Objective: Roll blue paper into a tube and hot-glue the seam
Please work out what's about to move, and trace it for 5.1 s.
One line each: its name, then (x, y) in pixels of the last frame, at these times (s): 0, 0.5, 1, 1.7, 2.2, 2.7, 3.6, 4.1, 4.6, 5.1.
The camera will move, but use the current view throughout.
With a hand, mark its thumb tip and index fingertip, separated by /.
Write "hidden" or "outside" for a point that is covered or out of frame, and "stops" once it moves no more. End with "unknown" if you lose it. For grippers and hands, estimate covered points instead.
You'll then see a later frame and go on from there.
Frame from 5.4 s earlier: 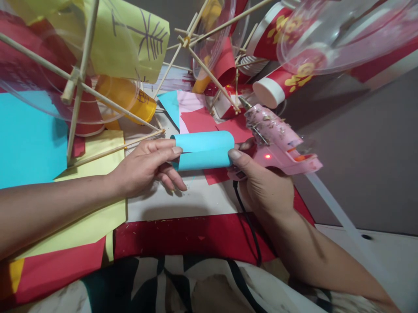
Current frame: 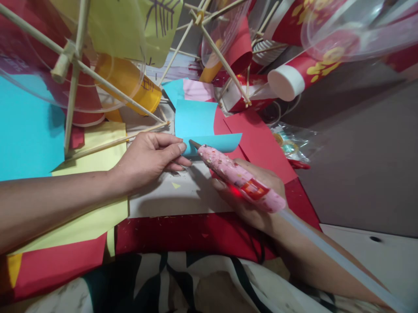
pink hot glue gun: hidden hidden hidden (253, 164) (258, 160) (264, 156) hidden hidden (339, 157) (296, 150)
left hand: (189, 145)/(191, 152) (189, 146)/(192, 153) (188, 144)/(190, 152) (189, 146)/(188, 153) (184, 158)/(196, 129) outside/(393, 308) outside/(355, 290) (199, 194)/(197, 180) (188, 165)/(186, 169) (206, 158)/(192, 154)

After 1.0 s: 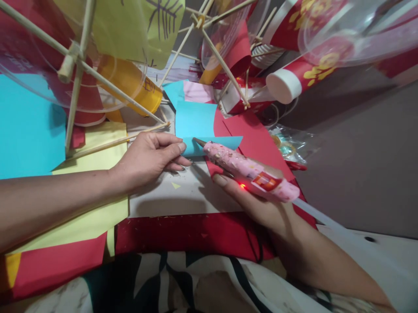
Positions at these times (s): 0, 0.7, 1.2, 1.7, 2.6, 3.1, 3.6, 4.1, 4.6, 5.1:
pink hot glue gun: hidden (252, 165) (257, 161) (263, 156) hidden hidden (335, 158) (294, 151) (300, 145) (276, 159)
left hand: (189, 145)/(190, 152) (189, 146)/(188, 153) (185, 158)/(197, 130) outside/(387, 304) outside/(350, 287) (199, 194)/(197, 180) (188, 165)/(186, 169) (206, 158)/(193, 154) (203, 144)/(189, 160) (190, 140)/(185, 159)

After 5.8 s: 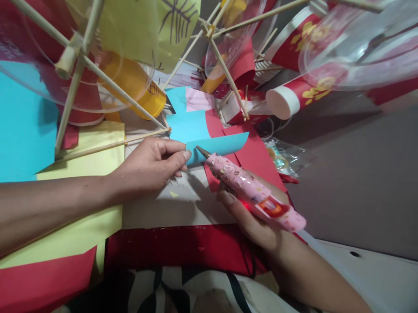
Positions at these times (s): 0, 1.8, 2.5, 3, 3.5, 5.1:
small blue paper sheet: (201, 139) (201, 141) (200, 140) (203, 155) (199, 157) (198, 162)
pink hot glue gun: (251, 190) (248, 189) (268, 179) (288, 169) (280, 171) hidden
left hand: (192, 157)/(183, 176) (191, 158)/(186, 175) (188, 150)/(182, 166) (186, 141)/(174, 161) (187, 145)/(170, 163) (198, 163)/(177, 172)

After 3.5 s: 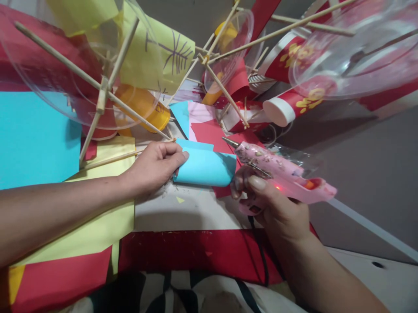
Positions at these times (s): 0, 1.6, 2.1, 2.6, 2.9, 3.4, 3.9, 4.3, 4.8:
small blue paper sheet: (203, 164) (202, 169) (213, 165) (201, 174) (201, 174) (201, 174) (201, 174) (201, 174) (195, 177)
pink hot glue gun: (278, 176) hidden (291, 177) (294, 174) (284, 171) (293, 170) (317, 175) (336, 182) (330, 181)
left hand: (191, 154)/(177, 170) (202, 169)/(183, 178) (200, 163)/(184, 166) outside outside outside outside (192, 142)/(187, 128) (196, 142)/(198, 138)

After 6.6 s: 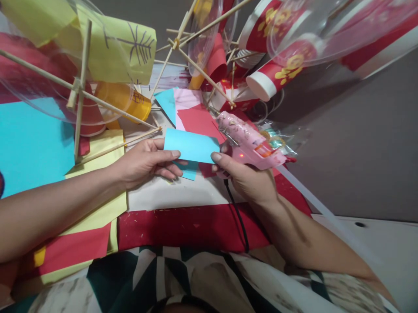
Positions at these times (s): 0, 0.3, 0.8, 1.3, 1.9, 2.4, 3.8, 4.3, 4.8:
small blue paper sheet: (191, 149) (188, 147) (180, 139) (180, 138) (183, 137) (181, 138) stops
pink hot glue gun: (248, 143) (242, 144) (247, 151) (229, 164) (229, 164) hidden (226, 162) (230, 156) (234, 151)
left hand: (183, 156)/(184, 157) (180, 150)/(185, 156) (169, 141)/(171, 145) (171, 146)/(179, 143) (173, 144)/(178, 146) (171, 142)/(176, 150) (173, 145)/(174, 157) (171, 144)/(174, 155) (170, 142)/(172, 154)
right hand: (210, 153)/(219, 154) (208, 153)/(214, 159) (214, 157)/(215, 165) (201, 168)/(204, 168) (201, 171)/(198, 163) unknown

